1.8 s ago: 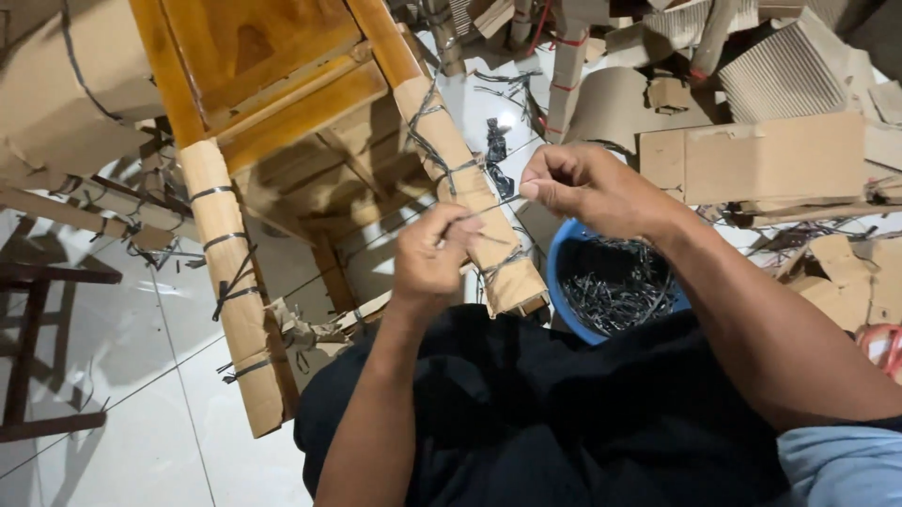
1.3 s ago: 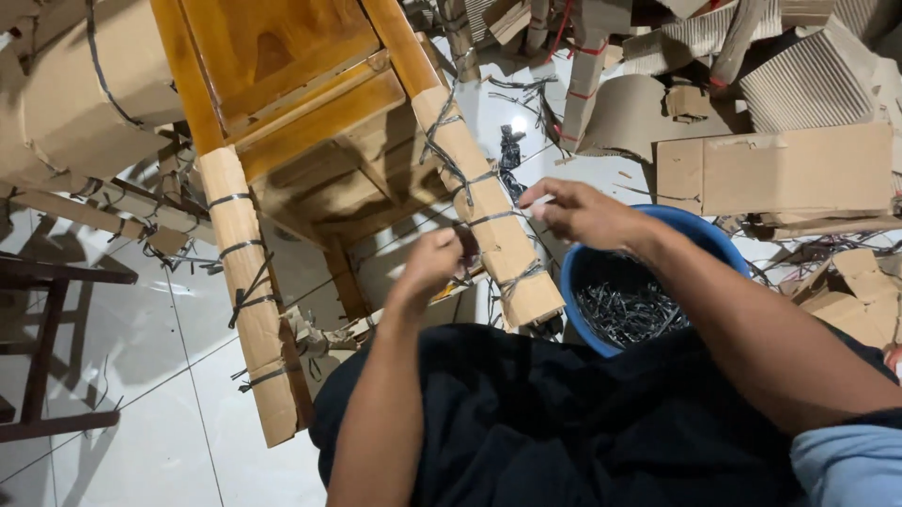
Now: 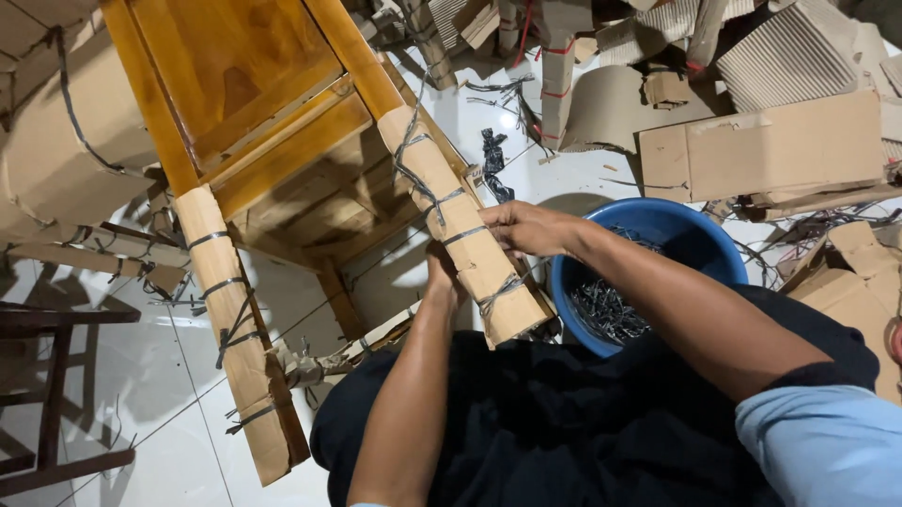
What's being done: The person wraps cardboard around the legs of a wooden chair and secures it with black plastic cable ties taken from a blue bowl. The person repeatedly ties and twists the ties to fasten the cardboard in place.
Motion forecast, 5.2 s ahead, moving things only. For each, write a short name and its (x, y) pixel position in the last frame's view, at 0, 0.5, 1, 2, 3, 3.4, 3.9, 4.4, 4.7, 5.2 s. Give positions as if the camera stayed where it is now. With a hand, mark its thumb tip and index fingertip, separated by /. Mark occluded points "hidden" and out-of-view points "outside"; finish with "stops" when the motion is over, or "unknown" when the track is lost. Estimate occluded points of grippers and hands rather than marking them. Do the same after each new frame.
black plastic tie strip: (464, 234) (466, 234) (490, 234) (496, 225) (466, 227) (455, 234) (455, 229) (448, 229) (444, 237) (457, 248)
left hand: (440, 248)/(443, 249) (421, 239)/(421, 235) (488, 245)/(490, 242) (422, 239)/(431, 243) (454, 232)/(468, 242) (456, 223)/(469, 232) (444, 223)/(450, 224) (438, 223)/(448, 224) (426, 226)/(423, 217) (462, 265)/(455, 255)
right hand: (484, 235)/(459, 241) (491, 222)/(498, 230) (504, 230)/(510, 245) (544, 205)/(551, 220) (486, 228)/(492, 223) (459, 235)/(469, 225) (460, 245)/(464, 238) (462, 245)/(452, 231) (459, 246)/(461, 240) (462, 244)/(479, 248)

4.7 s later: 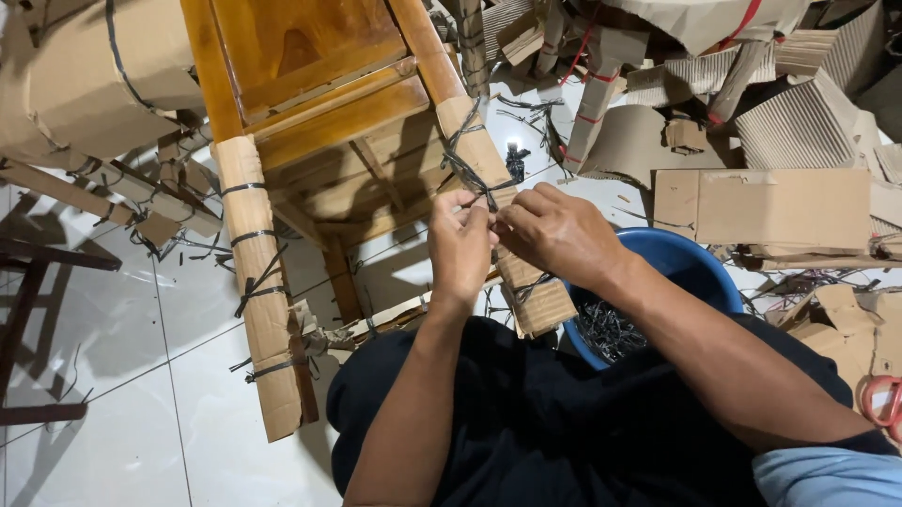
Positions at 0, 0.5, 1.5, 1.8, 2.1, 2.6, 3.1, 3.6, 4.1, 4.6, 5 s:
black plastic tie strip: (493, 218) (508, 229) (509, 227) (508, 228) (505, 225) (507, 228) (503, 232) (490, 226) (508, 210) (520, 213) (521, 221)
left hand: (479, 204)/(474, 197) (509, 247)/(504, 236) (507, 231)/(502, 229) (502, 235)/(496, 245) (492, 239)/(494, 243) (471, 258)/(465, 271) (469, 211)/(475, 224) (463, 195)/(475, 201) (508, 229)/(504, 197) (509, 212)/(515, 211) (512, 218)/(517, 208)
right hand: (506, 230)/(510, 224) (515, 225)/(529, 233) (511, 227)/(525, 228) (511, 225)/(522, 226) (516, 218)/(528, 221) (545, 208)/(553, 213) (518, 202)/(521, 224) (495, 218)/(501, 222) (507, 207)/(512, 224) (531, 183)/(529, 185) (535, 187)/(526, 171)

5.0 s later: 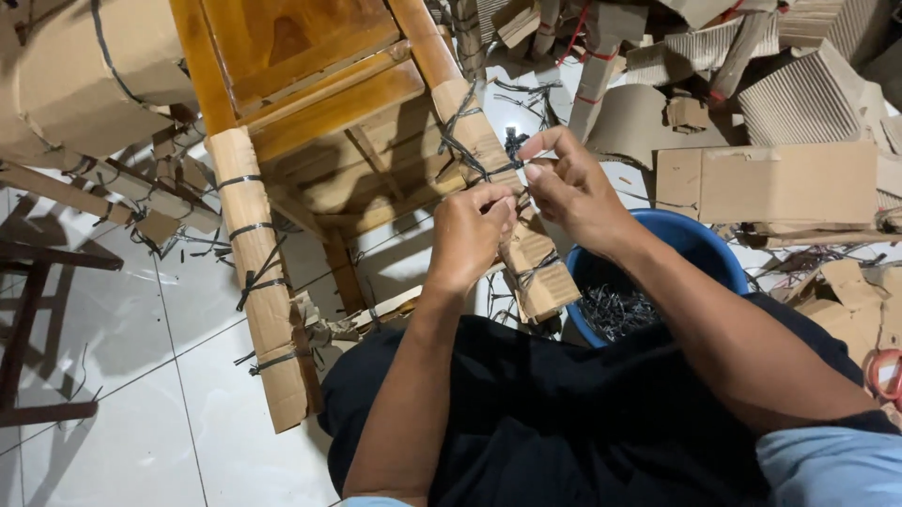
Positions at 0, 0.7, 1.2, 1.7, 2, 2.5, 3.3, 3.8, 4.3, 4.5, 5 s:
black plastic tie strip: (519, 204) (507, 201) (506, 200) (503, 206) (501, 202) (498, 207) (503, 208) (500, 204) (503, 208) stops
left hand: (509, 201)/(515, 192) (499, 191)/(505, 197) (494, 187)/(502, 197) (494, 187)/(500, 194) (487, 185)/(494, 192) (491, 211)/(466, 181) (505, 215)/(498, 203) (497, 211)/(497, 207) (483, 218)/(485, 220) (482, 221)/(483, 222) (480, 226)/(479, 226)
right hand: (531, 169)/(522, 153) (517, 205)/(511, 176) (515, 204)/(511, 180) (507, 217)/(505, 204) (504, 199)/(505, 195) (508, 220)/(513, 207) (505, 198)/(512, 204) (505, 201)/(510, 203) (520, 202)/(529, 201) (523, 200)/(532, 200) (536, 194)/(541, 200)

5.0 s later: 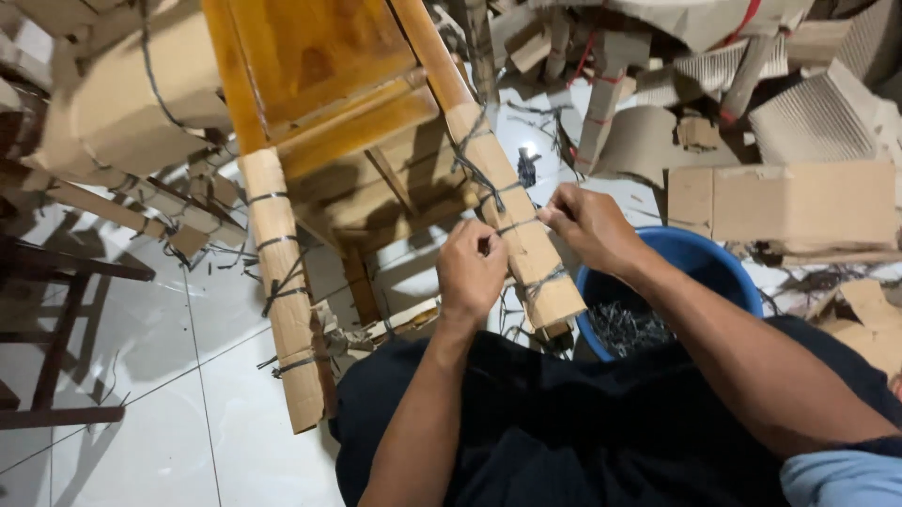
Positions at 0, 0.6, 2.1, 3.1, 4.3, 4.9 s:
wooden chair with cardboard-wrapped legs: (369, 152) (374, 167) (371, 175) (353, 195) (364, 191) (367, 223)
left hand: (492, 240)/(492, 240) (323, 288)/(255, 278) (318, 300)/(307, 300) (314, 371)/(278, 368) (337, 367)/(295, 373) (324, 366)/(294, 380)
right hand: (546, 210)/(551, 216) (470, 210)/(502, 173) (474, 200)/(498, 185) (483, 241)/(524, 204) (512, 280)/(545, 238) (506, 323)/(538, 295)

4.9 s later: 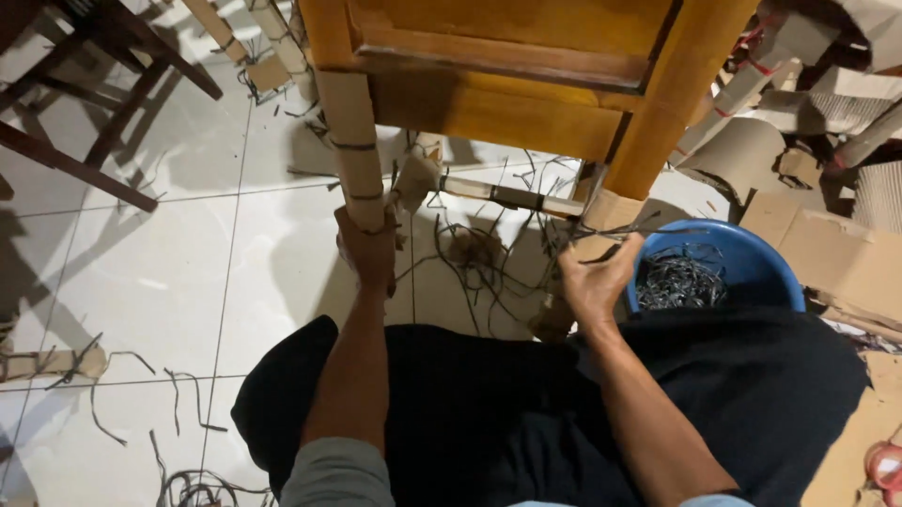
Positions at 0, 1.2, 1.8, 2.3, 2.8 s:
wooden chair with cardboard-wrapped legs: (493, 92) (480, 81) (467, 87) (401, 105) (383, 111)
left hand: (393, 209)/(363, 209) (488, 147)/(440, 143) (399, 133)/(391, 132) unknown
right hand: (568, 243)/(613, 227) (485, 249)/(483, 243) (605, 180)/(616, 166) (642, 58)/(635, 84) (631, 68)/(627, 115)

